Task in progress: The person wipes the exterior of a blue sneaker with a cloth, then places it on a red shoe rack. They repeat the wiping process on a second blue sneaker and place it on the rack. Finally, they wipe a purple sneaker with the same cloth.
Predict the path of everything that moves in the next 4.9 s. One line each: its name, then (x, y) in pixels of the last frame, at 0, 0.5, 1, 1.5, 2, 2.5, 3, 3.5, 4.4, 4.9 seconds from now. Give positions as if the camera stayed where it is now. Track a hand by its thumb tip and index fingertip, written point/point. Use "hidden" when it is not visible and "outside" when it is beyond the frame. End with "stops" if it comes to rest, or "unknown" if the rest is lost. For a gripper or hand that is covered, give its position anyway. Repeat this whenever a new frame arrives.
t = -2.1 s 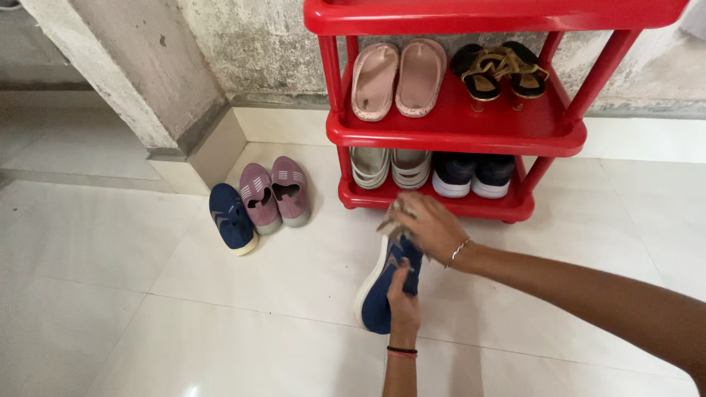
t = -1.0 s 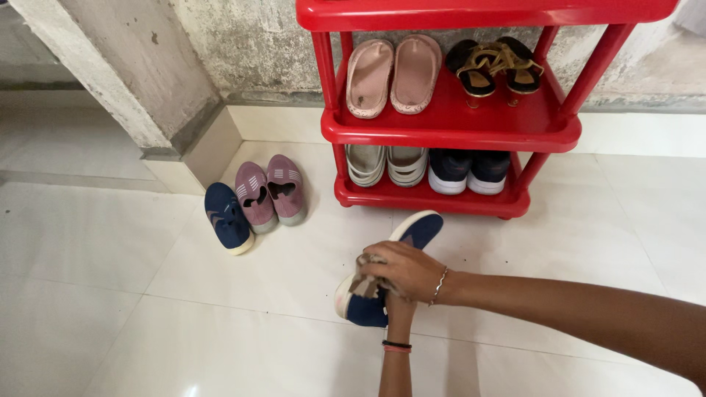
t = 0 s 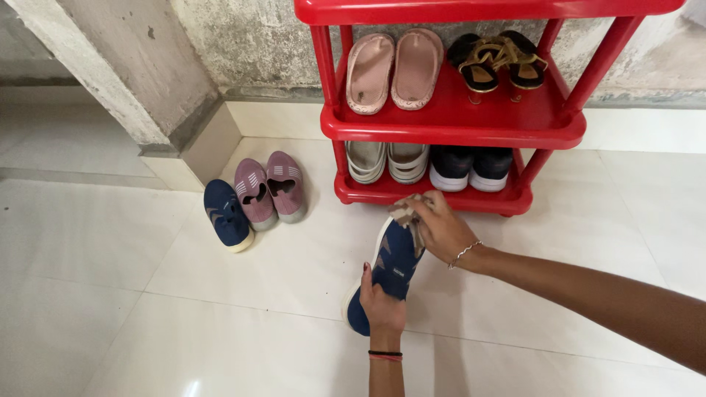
navy blue sneaker: (388, 268) (404, 246) (405, 257) (396, 238) (401, 247) (362, 218) (371, 220) (375, 219) (388, 213) (401, 243)
brown patterned cloth: (409, 216) (384, 269) (402, 212) (407, 239) (394, 198) (417, 245) (427, 276) (373, 289) (412, 203) (393, 215)
left hand: (371, 268)/(388, 257) (345, 273)/(381, 248) (366, 267)/(386, 253) (364, 258)/(391, 240) (373, 257)/(391, 245) (385, 233)/(353, 224) (391, 234)/(364, 225) (397, 237)/(369, 229) (370, 230)/(375, 222) (429, 245)/(425, 250)
right hand: (420, 224)/(406, 202) (413, 272)/(381, 266) (416, 218)/(398, 198) (421, 247)/(405, 229) (402, 203)/(393, 187) (432, 257)/(424, 236) (424, 276)/(425, 264) (402, 276)/(401, 268) (416, 208)/(419, 196) (401, 217)/(390, 212)

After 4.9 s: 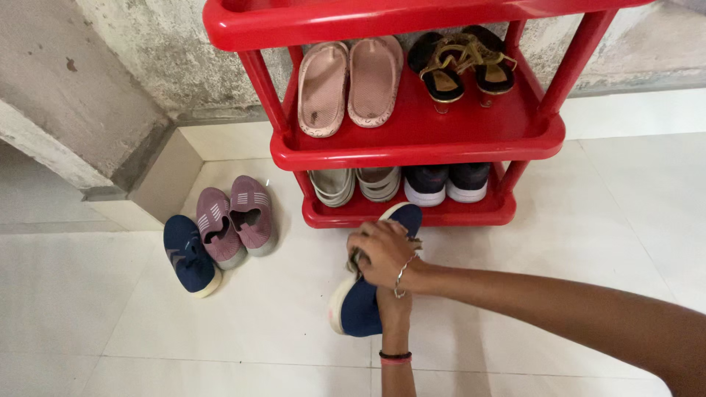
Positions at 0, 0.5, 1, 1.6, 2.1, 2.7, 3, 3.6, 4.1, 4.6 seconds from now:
navy blue sneaker: (375, 272) (382, 264) (375, 269) (376, 250) (367, 257) (357, 250) (354, 256) (323, 249) (357, 256) (357, 246)
brown patterned cloth: (357, 256) (339, 306) (377, 206) (350, 276) (359, 222) (352, 190) (350, 232) (359, 250) (359, 211) (379, 234)
left hand: (405, 271)/(402, 277) (389, 274)/(394, 275) (389, 281)/(389, 294) (320, 291)/(345, 263) (317, 281)/(355, 254) (321, 273)/(342, 251) (320, 273)/(340, 252) (313, 272)/(317, 256) (332, 270)/(344, 252) (333, 264)/(343, 247)
right hand: (366, 258)/(354, 252) (347, 302)/(334, 301) (395, 207)/(378, 197) (365, 284)/(346, 279) (374, 229)/(351, 211) (371, 198)/(353, 177) (372, 237)/(352, 222) (368, 256)/(367, 234) (369, 220)/(370, 193) (388, 241)/(389, 211)

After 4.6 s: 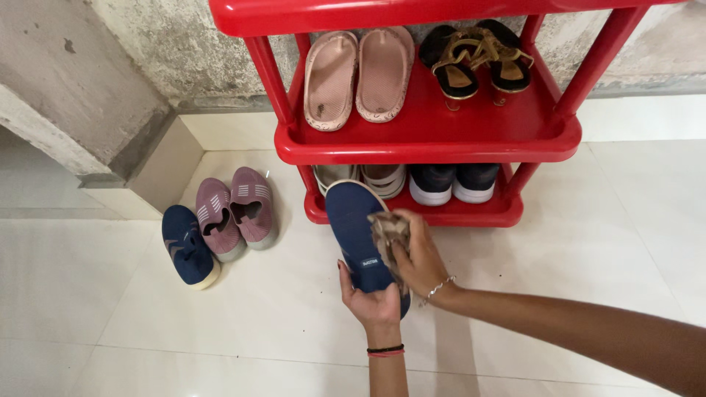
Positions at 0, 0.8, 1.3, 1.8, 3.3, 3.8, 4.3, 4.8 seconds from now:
navy blue sneaker: (365, 247) (366, 250) (393, 264) (370, 265) (387, 279) (372, 285) (373, 265) (376, 268)
brown patterned cloth: (389, 236) (375, 283) (391, 196) (370, 264) (366, 290) (396, 239) (366, 266) (369, 213)
left hand: (340, 264)/(350, 247) (330, 269)/(363, 252) (348, 273)/(388, 251) (329, 269)/(370, 242) (412, 288)/(406, 277) (381, 278)/(385, 273) (325, 279)/(347, 259) (327, 281)/(358, 259)
right hand: (398, 243)/(400, 212) (395, 299)/(378, 278) (404, 204)/(388, 181) (374, 288)/(348, 270) (379, 294)/(353, 289) (407, 233)/(387, 209) (368, 305)/(341, 289) (379, 225)/(371, 203)

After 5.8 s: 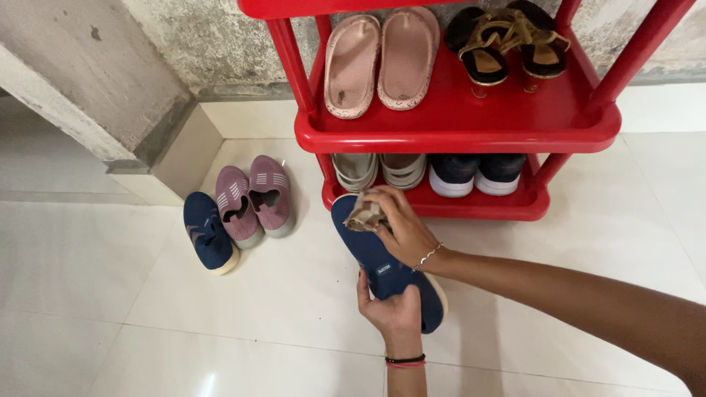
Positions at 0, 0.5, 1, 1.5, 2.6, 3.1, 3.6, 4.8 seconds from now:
navy blue sneaker: (385, 265) (335, 257) (343, 259) (414, 268) (385, 269) (390, 264) (391, 239) (389, 252)
brown patterned cloth: (365, 213) (394, 248) (419, 217) (372, 234) (366, 294) (391, 206) (367, 261) (381, 181)
left hand: (362, 273)/(367, 258) (331, 267)/(342, 243) (358, 258)/(353, 245) (405, 271)/(416, 259) (405, 277)/(388, 262) (388, 285)/(391, 278) (334, 278)/(359, 246) (339, 284)/(373, 256)
right hand: (376, 228)/(365, 197) (396, 266)/(399, 236) (419, 214)/(403, 219) (389, 219)/(376, 226) (370, 284)/(358, 287) (403, 200)/(389, 193) (378, 277)/(358, 268) (397, 190)/(373, 174)

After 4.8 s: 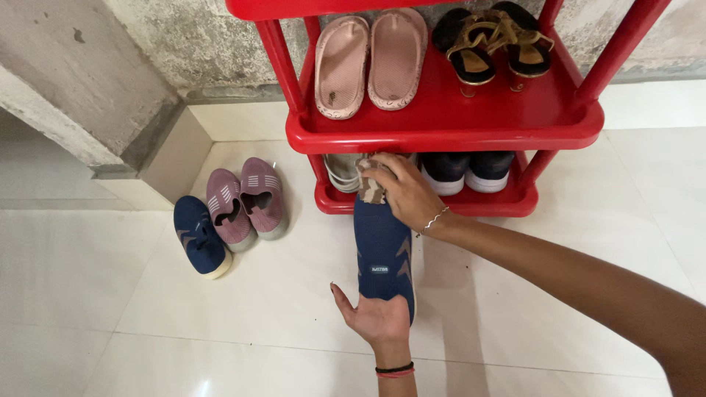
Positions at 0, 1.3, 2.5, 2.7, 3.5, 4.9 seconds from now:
navy blue sneaker: (384, 253) (338, 251) (388, 248) (406, 251) (399, 258) (384, 271)
brown patterned cloth: (374, 182) (396, 282) (392, 219) (401, 177) (388, 231) (372, 281)
left hand: (334, 286)/(368, 257) (318, 274)/(332, 253) (349, 268)/(377, 244) (367, 270)/(396, 252) (362, 266)/(391, 245) (368, 279)/(384, 259)
right hand: (390, 190)/(366, 175) (410, 295)/(396, 273) (413, 230)/(384, 209) (419, 192)/(394, 169) (407, 237)/(380, 223) (390, 282)/(366, 280)

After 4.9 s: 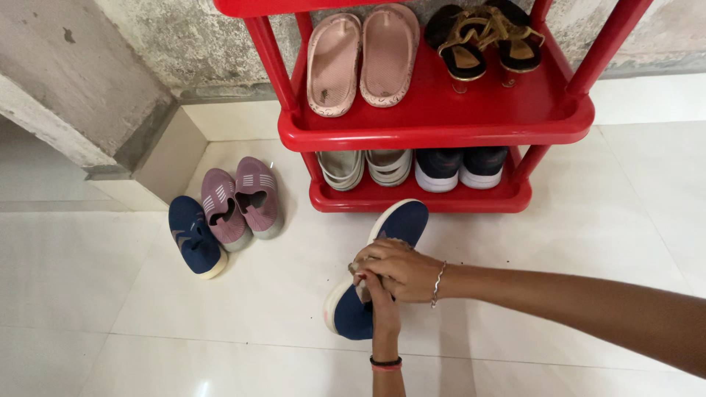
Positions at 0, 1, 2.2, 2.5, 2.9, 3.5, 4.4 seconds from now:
navy blue sneaker: (377, 268) (392, 273) (379, 270) (377, 258) (379, 258) (367, 256) (346, 269)
brown patterned cloth: (364, 277) (365, 281) (378, 203) (359, 262) (365, 242) (364, 284) (369, 285)
left hand: (361, 275)/(378, 255) (382, 286)/(387, 271) (342, 291)/(364, 270) (327, 287)/(358, 252) (320, 288)/(362, 249) (311, 297)/(351, 268) (327, 290)/(348, 270)
right hand: (381, 278)/(358, 276) (367, 282)/(344, 281) (385, 217)/(377, 196) (372, 277)/(353, 268) (396, 252)/(353, 242) (384, 306)/(356, 291) (396, 303)/(369, 280)

